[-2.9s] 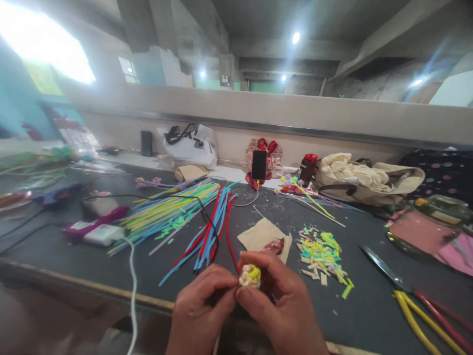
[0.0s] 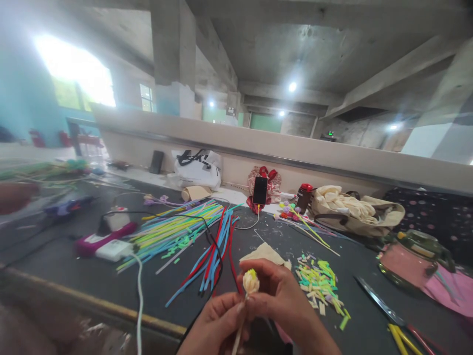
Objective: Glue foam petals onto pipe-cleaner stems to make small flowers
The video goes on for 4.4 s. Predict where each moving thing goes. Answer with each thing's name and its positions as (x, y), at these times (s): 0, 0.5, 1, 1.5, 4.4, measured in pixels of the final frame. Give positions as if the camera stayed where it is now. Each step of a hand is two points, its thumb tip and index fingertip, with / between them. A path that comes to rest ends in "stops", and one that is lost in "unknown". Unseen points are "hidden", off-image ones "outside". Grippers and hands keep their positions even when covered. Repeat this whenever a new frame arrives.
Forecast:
cream and yellow flower on a stem: (251, 284) (249, 281) (234, 262) (232, 259) (241, 253)
left hand: (247, 304)/(246, 322) (248, 302)/(246, 319) (244, 290)/(240, 289) (239, 274)/(238, 280) (251, 285)/(262, 297)
right hand: (243, 307)/(240, 269) (249, 295)/(247, 260) unknown

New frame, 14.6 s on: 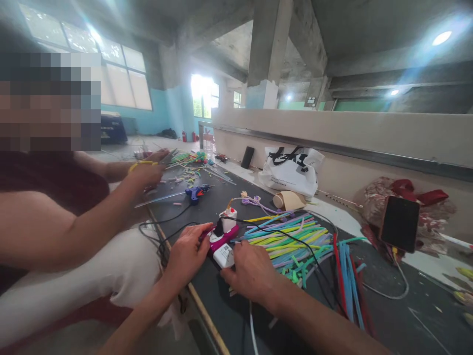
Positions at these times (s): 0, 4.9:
left hand: (208, 237)/(214, 227) outside
right hand: (227, 268)/(235, 261) outside

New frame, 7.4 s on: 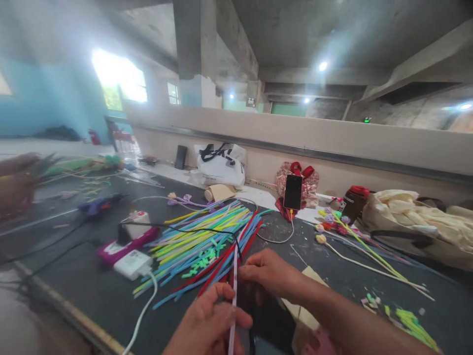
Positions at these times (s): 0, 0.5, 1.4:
lilac pipe cleaner: (234, 294) (266, 271) (293, 269)
right hand: (243, 275)/(246, 289) (269, 286)/(273, 301) (293, 260)/(293, 263)

